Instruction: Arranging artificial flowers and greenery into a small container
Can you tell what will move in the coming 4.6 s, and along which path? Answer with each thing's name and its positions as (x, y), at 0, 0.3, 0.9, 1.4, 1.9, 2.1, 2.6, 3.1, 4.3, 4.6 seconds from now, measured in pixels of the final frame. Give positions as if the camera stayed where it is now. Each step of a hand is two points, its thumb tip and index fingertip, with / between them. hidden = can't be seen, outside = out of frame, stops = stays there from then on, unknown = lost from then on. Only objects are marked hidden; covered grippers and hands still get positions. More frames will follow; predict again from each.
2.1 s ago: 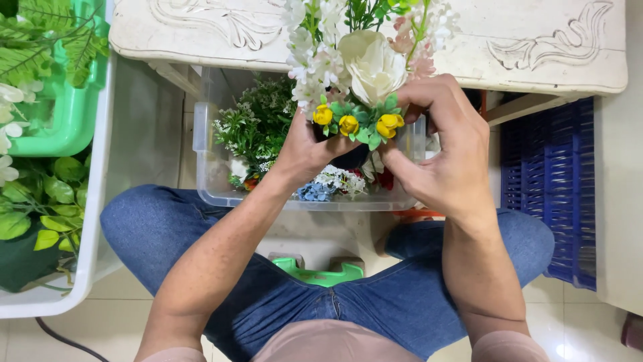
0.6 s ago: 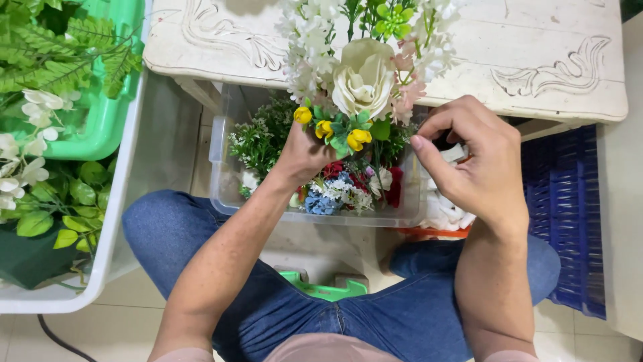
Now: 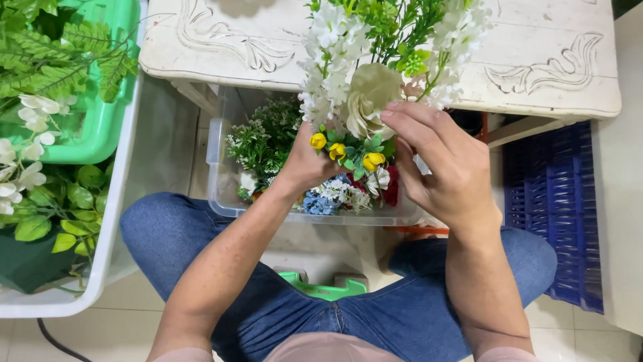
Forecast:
artificial flower arrangement in a small black pot: (372, 95) (369, 94) (371, 100) (373, 98) (373, 100) (373, 100) (373, 101) (372, 97) (391, 105) (389, 105)
left hand: (369, 160)/(364, 116) (361, 164)/(345, 105) (367, 165)/(356, 111) (371, 166)/(357, 109) (367, 165)/(354, 113) (367, 164)/(357, 113) (364, 161)/(361, 115) (366, 160)/(360, 112) (380, 169)/(377, 124) (379, 168)/(378, 125)
right hand: (401, 133)/(385, 116) (400, 125)/(410, 104) (402, 129)/(409, 115) (409, 141)/(402, 131) (413, 133)/(414, 138) (417, 136)/(410, 132) (416, 138)/(406, 128) (402, 128)/(407, 121) (360, 165)/(354, 141) (383, 150)/(377, 125)

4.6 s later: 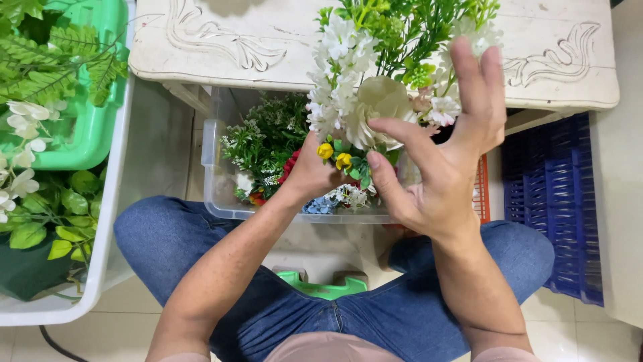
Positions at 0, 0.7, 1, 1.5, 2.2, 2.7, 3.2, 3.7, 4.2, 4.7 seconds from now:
artificial flower arrangement in a small black pot: (382, 101) (387, 98) (382, 95) (380, 93) (379, 96) (363, 88) (375, 92) (387, 101) (396, 105) (380, 96)
left hand: (373, 165)/(371, 121) (367, 166)/(363, 124) (371, 168)/(351, 116) (372, 165)/(348, 113) (372, 164)/(357, 119) (350, 159)/(337, 111) (365, 167)/(342, 113) (368, 169)/(357, 121) (379, 177)/(351, 114) (367, 163)/(344, 110)
right hand: (374, 148)/(368, 122) (365, 142)/(364, 140) (460, 134)/(451, 135) (438, 115)/(444, 99) (386, 141)/(385, 139) (566, 64)/(557, 72) (424, 133)/(427, 104) (409, 121)/(395, 110) (386, 126)/(386, 126) (428, 111)/(425, 114)

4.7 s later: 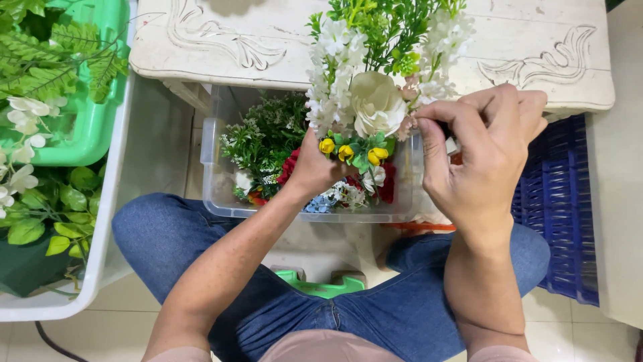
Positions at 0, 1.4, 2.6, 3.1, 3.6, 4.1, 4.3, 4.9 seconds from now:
artificial flower arrangement in a small black pot: (379, 98) (372, 96) (384, 103) (378, 99) (369, 94) (364, 91) (373, 99) (386, 103)
left hand: (365, 163)/(343, 111) (366, 162)/(347, 113) (377, 167)/(359, 118) (369, 163)/(340, 110) (355, 162)/(341, 117) (355, 159)/(340, 109) (367, 166)/(350, 114) (368, 167)/(366, 139)
right hand: (425, 112)/(422, 115) (573, 75)/(601, 42) (440, 120)/(425, 127) (535, 152)/(530, 151) unknown

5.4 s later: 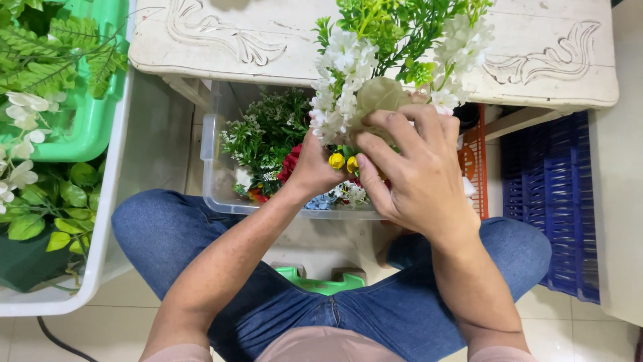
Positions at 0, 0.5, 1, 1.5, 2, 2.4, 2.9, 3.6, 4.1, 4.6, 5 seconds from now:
artificial flower arrangement in a small black pot: (388, 99) (375, 93) (359, 86) (348, 82) (356, 82) (351, 81) (363, 86) (365, 86) (354, 81) (366, 76) (403, 102)
left hand: (365, 160)/(364, 132) (363, 157)/(362, 130) (351, 153)/(341, 108) (342, 155)/(330, 105) (349, 157)/(340, 110) (351, 154)/(334, 103) (360, 162)/(343, 105) (361, 158)/(350, 108) (342, 149)/(341, 115) (348, 154)/(345, 113) (374, 170)/(369, 123)
right hand: (358, 153)/(360, 142) (362, 166)/(355, 128) (449, 126)/(444, 112) (372, 157)/(369, 142) (382, 137)/(386, 141) (384, 144)/(390, 148) (382, 157)/(385, 114) (381, 159)/(385, 107) (442, 96)/(451, 113) (390, 129)/(402, 98) (501, 82)/(526, 12)

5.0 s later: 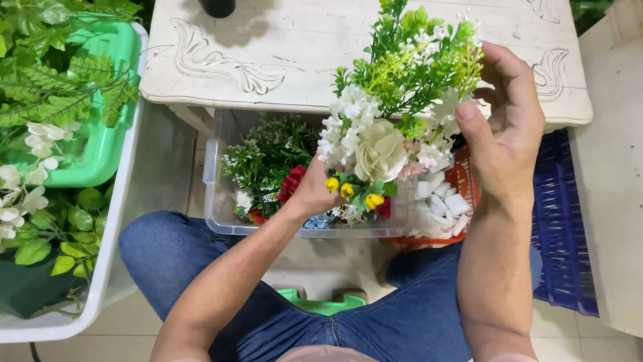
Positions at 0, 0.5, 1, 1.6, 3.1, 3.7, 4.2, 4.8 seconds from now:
left hand: (366, 187)/(360, 144) (352, 195)/(358, 161) (354, 198)/(360, 164) (357, 199)/(362, 165) (367, 200)/(371, 166) (369, 201)/(372, 167) stops
right hand: (466, 105)/(484, 48) (488, 84)/(494, 48) (464, 100)/(462, 70) (462, 99)/(458, 74) (453, 99)/(444, 63) (451, 102)/(450, 63) (452, 106)/(459, 60) (462, 107)/(468, 51)

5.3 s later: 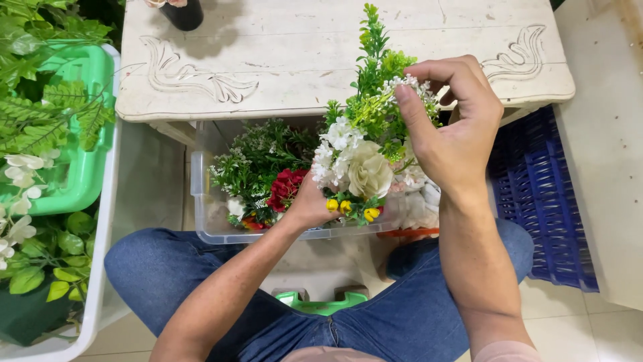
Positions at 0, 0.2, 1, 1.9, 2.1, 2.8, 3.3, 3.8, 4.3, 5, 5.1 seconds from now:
artificial flower arrangement in a small black pot: (372, 139) (370, 138) (370, 138) (358, 123) (344, 110) (336, 106) (329, 104) (333, 104) (315, 95) (338, 88) (341, 90)
left hand: (356, 200)/(355, 167) (357, 200)/(354, 167) (358, 200)/(353, 167) (351, 194)/(345, 161) (340, 185)/(333, 153) (326, 175)/(318, 146) (324, 180)/(313, 155) (327, 182)/(317, 143) (315, 166)/(299, 131) (314, 160)/(295, 104) (316, 165)/(295, 108)
right hand: (402, 83)/(409, 77) (400, 83)/(414, 68) (398, 75)/(416, 76) (395, 86)/(422, 71) (419, 86)/(432, 67) (383, 87)/(350, 90) (406, 83)/(355, 73) (401, 91)/(357, 77) (334, 160)/(320, 125) (308, 170)/(318, 125) (295, 167)/(327, 123)

